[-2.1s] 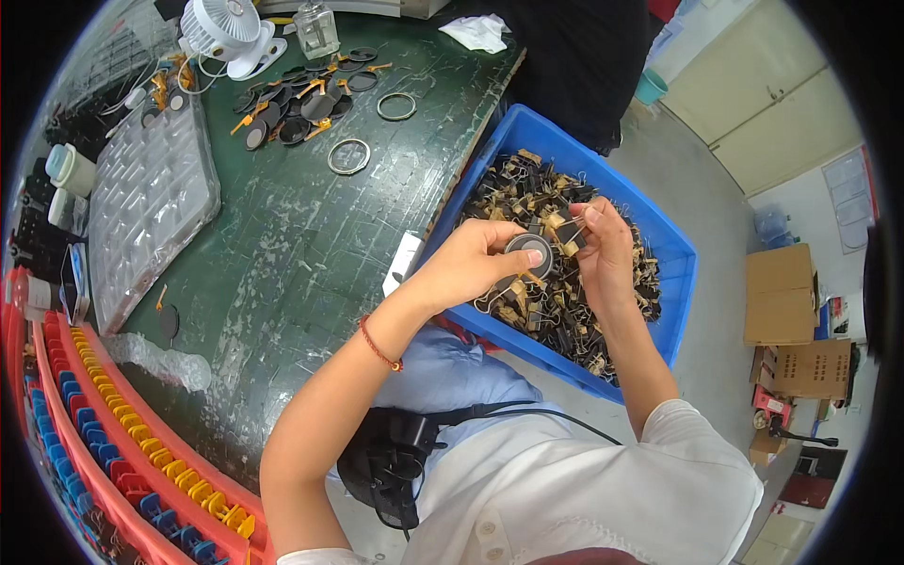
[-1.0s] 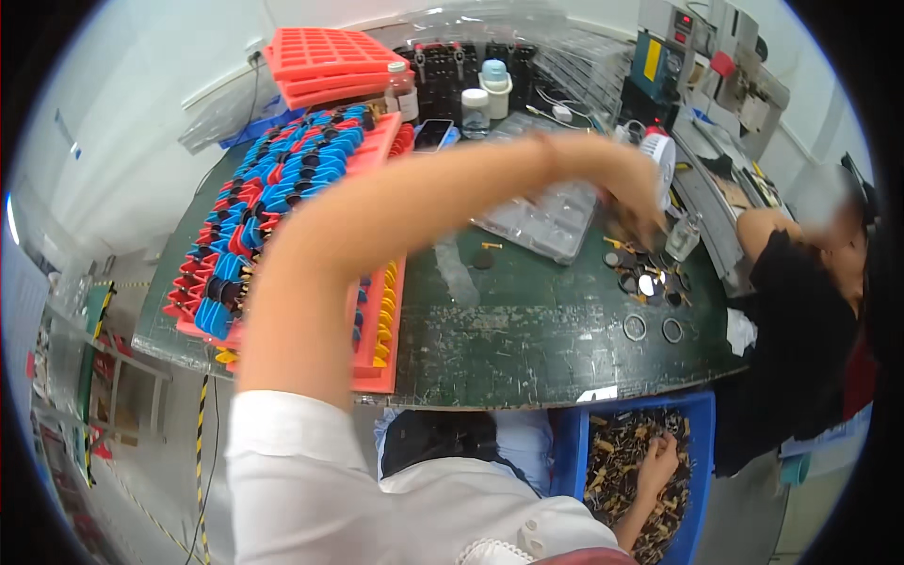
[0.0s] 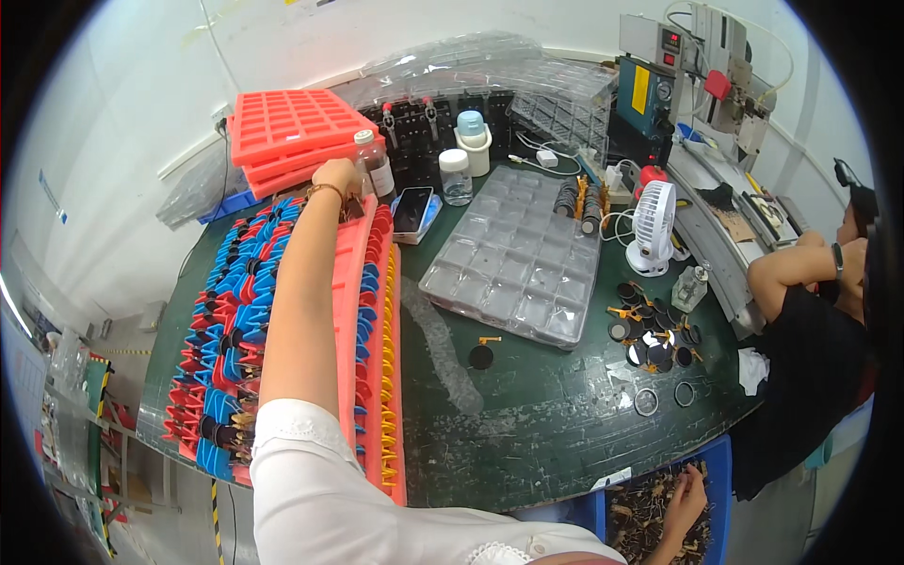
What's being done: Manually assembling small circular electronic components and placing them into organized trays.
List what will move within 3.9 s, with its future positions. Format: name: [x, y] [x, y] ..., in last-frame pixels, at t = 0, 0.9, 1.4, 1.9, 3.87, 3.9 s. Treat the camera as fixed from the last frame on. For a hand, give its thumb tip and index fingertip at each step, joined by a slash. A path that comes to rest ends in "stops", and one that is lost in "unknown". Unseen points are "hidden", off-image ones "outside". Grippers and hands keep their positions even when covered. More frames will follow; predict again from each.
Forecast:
silver metal ring: [684, 394] [688, 393] [642, 430] [631, 445] [647, 470] [647, 469]
black disc with orange ribbon cable: hidden hidden hidden [652, 343] [656, 471] [655, 471]
left hand: [353, 191]/[348, 184] [697, 399]/[674, 394] [648, 408]/[657, 419] [645, 437]/[645, 439] [633, 492]/[666, 464] [632, 494]/[665, 466]
right hand: [687, 479]/[691, 469] [677, 395]/[708, 375] [675, 397]/[681, 379] [642, 352]/[657, 340] [664, 480]/[667, 476] [665, 480]/[667, 476]

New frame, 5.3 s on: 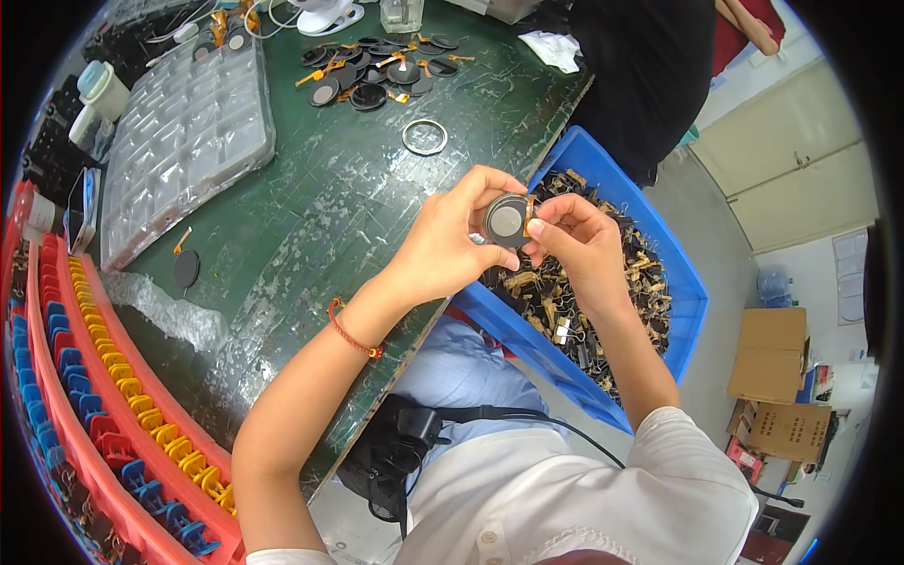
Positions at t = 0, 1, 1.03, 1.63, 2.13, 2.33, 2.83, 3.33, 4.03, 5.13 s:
silver metal ring: [508, 220] [497, 224] [501, 219] [513, 227] [521, 239] [535, 241] [532, 248] [538, 249] hidden [442, 154]
black disc with orange ribbon cable: [508, 220] [499, 226] [503, 221] [515, 228] [523, 240] [535, 242] [532, 248] [538, 249] hidden [442, 154]
left hand: [513, 260]/[515, 193] [514, 264]/[514, 193] [513, 264]/[514, 194] [512, 267]/[530, 205] [524, 278]/[543, 216] [527, 275]/[546, 215] [528, 284]/[541, 218] [528, 257]/[551, 226] [483, 155]/[477, 133] [461, 153]/[462, 133]
right hand: [534, 223]/[538, 218] [530, 227]/[536, 221] [529, 227]/[534, 221] [535, 233]/[542, 229] [550, 244]/[556, 242] [557, 244]/[564, 241] [554, 246]/[562, 243] [550, 258]/[563, 270] [258, 291]/[237, 273] [251, 362]/[239, 355]

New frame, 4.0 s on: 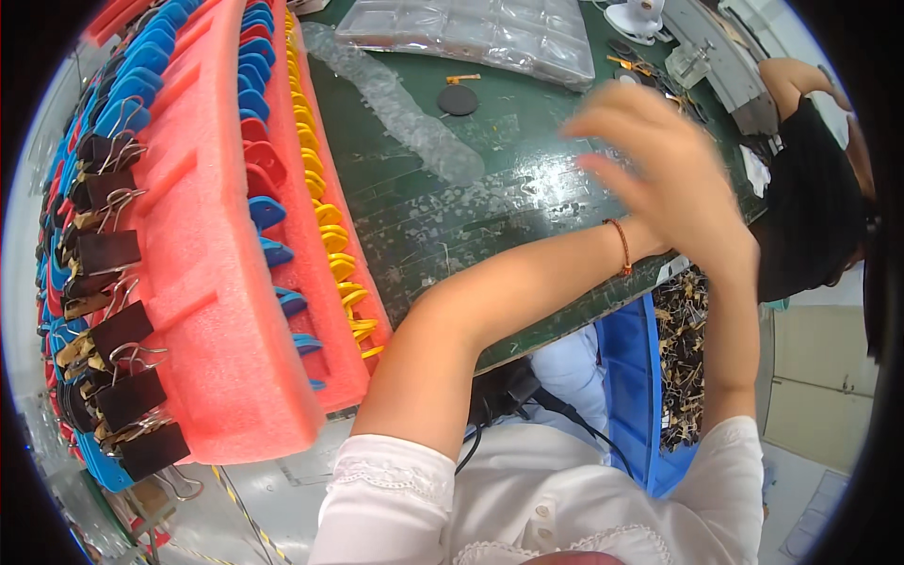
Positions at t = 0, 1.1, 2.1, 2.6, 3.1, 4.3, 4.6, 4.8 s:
silver metal ring: hidden [712, 198] [706, 221] [709, 225] [720, 275] [693, 308] [700, 294] [703, 290]
black disc with orange ribbon cable: hidden [712, 198] [706, 221] [709, 225] [720, 275] [693, 308] [700, 294] [703, 289]
black binder clip with tan tape: hidden hidden hidden hidden hidden [709, 322] [715, 298] [714, 307]
left hand: [737, 220]/[740, 205] [725, 208]/[725, 196] [717, 184]/[732, 217] [720, 190]/[733, 222] [732, 264]/[743, 276] [693, 322]/[704, 322] [704, 308]/[714, 300] [704, 307]/[714, 294]
right hand: [614, 174]/[618, 148] [526, 215]/[524, 200] [722, 230]/[727, 226] [723, 235]/[730, 232] [686, 323]/[692, 307] [712, 333]/[726, 308] [717, 324]/[715, 305] [722, 329]/[720, 323]

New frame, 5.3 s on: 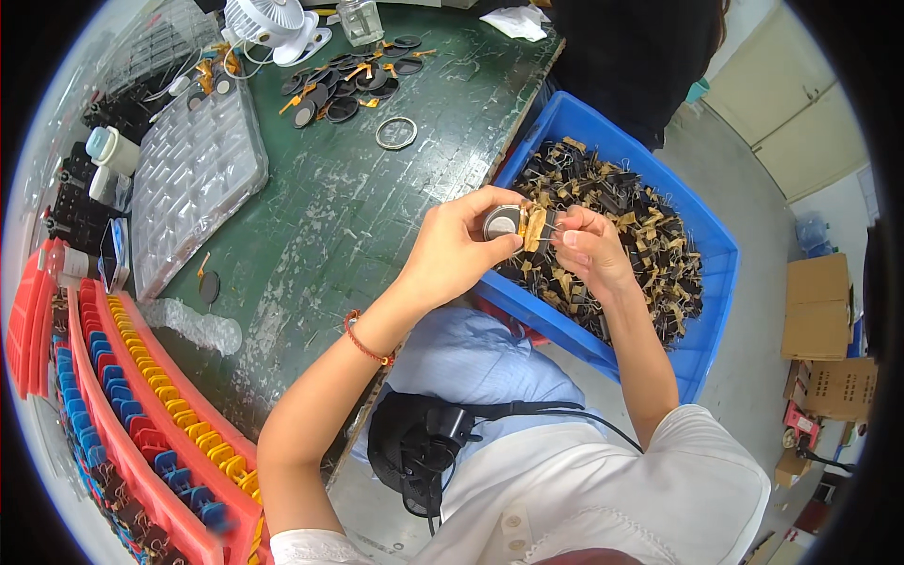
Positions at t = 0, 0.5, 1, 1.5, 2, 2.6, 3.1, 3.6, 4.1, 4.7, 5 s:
silver metal ring: [506, 226] [491, 193] [505, 206] [526, 249] [525, 253] [528, 235] [37, 310] [55, 350] [58, 334] hidden hidden
black disc with orange ribbon cable: [504, 226] [491, 193] [505, 206] [526, 249] [525, 253] [528, 235] [37, 310] [55, 350] [58, 334] hidden hidden
black binder clip with tan tape: [535, 229] [518, 213] [493, 242] [515, 279] [516, 284] [526, 265] [46, 346] [67, 367] [72, 353] hidden hidden
black binder clip with tan tape: hidden [539, 232] [544, 225] [563, 223] [544, 239] [548, 230] [44, 288] [50, 330] [53, 317] hidden hidden
silver metal ring: [397, 133] [397, 133] [397, 133] [397, 133] [397, 133] [397, 133] [397, 133] [397, 133] [397, 133] [413, 147] [421, 154]
left hand: [512, 243]/[520, 208] [497, 204]/[496, 173] [511, 209]/[517, 203] [529, 251]/[527, 244] [530, 255]/[527, 255] [536, 239]/[536, 228] [34, 315]/[35, 310] [56, 343]/[55, 362] [48, 329]/[40, 328] [453, 87]/[436, 98] [396, 118]/[442, 142]
right hand: [563, 235]/[568, 228] [537, 233]/[541, 223] [548, 206]/[539, 211] [590, 195]/[558, 208] [569, 207]/[542, 223] [577, 198]/[547, 200] [593, 176]/[532, 170] [567, 164]/[538, 179] [529, 187]/[519, 200] [411, 159]/[405, 92] [429, 113]/[420, 62]

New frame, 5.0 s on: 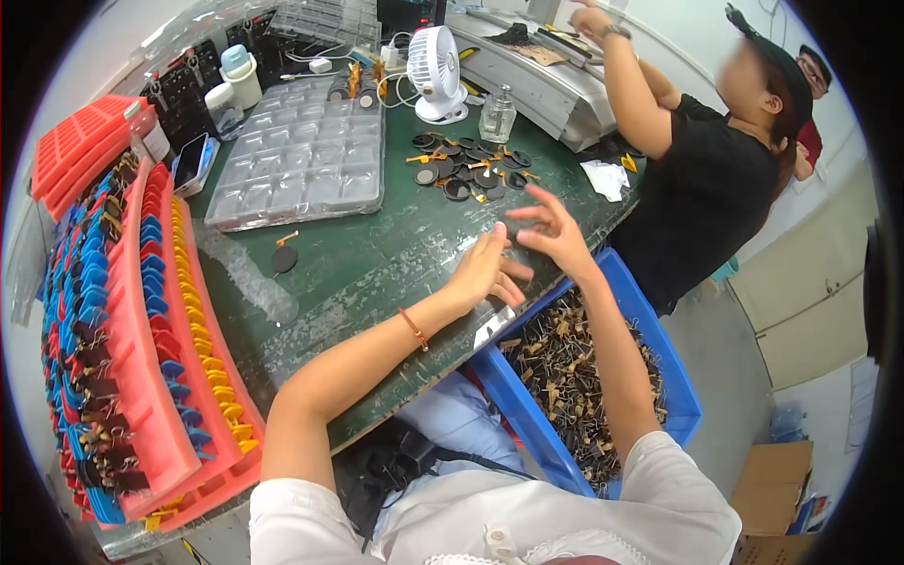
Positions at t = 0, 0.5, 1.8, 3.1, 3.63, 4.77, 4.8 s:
silver metal ring: [504, 258] [503, 250] [510, 286] [524, 314] [534, 287] [525, 284] [526, 286]
black disc with orange ribbon cable: hidden [510, 181] [549, 313] [542, 333] [567, 303] [555, 300] [553, 299]
left hand: [501, 224]/[519, 256] [501, 232]/[516, 241] [523, 287]/[529, 278] [535, 322]/[539, 314] [534, 307]/[552, 257] [524, 311]/[533, 260] [524, 312]/[538, 263]
right hand: [522, 230]/[532, 186] [504, 191]/[515, 178] [552, 314]/[552, 308] [555, 322]/[548, 319] [584, 310]/[579, 308] [566, 316]/[567, 308] [565, 314]/[567, 306]

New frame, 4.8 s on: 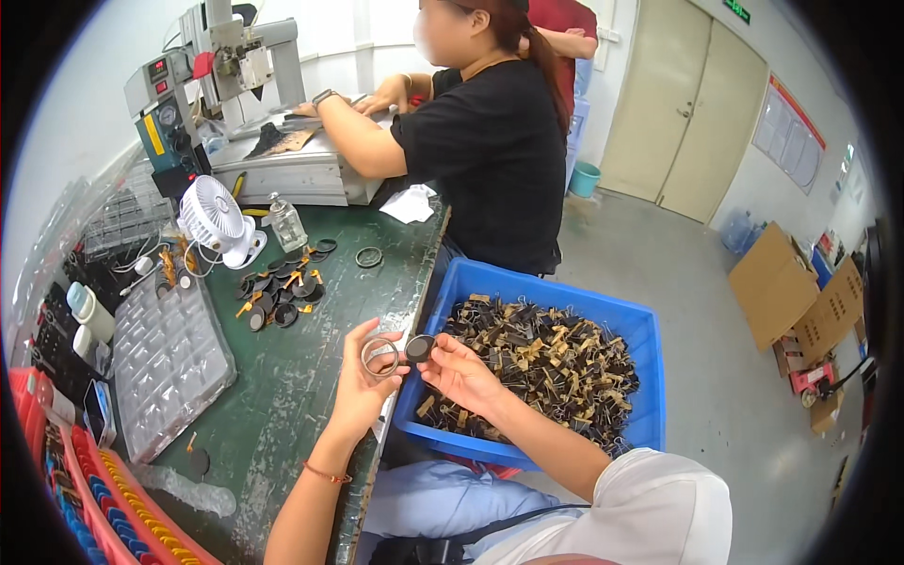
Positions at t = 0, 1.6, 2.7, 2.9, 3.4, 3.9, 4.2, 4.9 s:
silver metal ring: [380, 357] [415, 368] [418, 361] [405, 379] [406, 364] [402, 369] [401, 362] [343, 329]
black disc with orange ribbon cable: [418, 347] [415, 368] [417, 361] [405, 379] [406, 364] [402, 369] [401, 362] [343, 329]
left hand: [400, 378]/[378, 330] [425, 391]/[415, 345] [426, 386]/[423, 343] [426, 397]/[416, 356] [419, 376]/[420, 346] [399, 363]/[417, 349] [399, 359]/[412, 344] [342, 331]/[339, 312]
right hand: [439, 351]/[435, 343] [430, 360]/[443, 360] [433, 357]/[444, 358] [426, 377]/[438, 375] [420, 363]/[436, 366] [408, 372]/[431, 389] [405, 369]/[428, 382] [346, 341]/[378, 334]

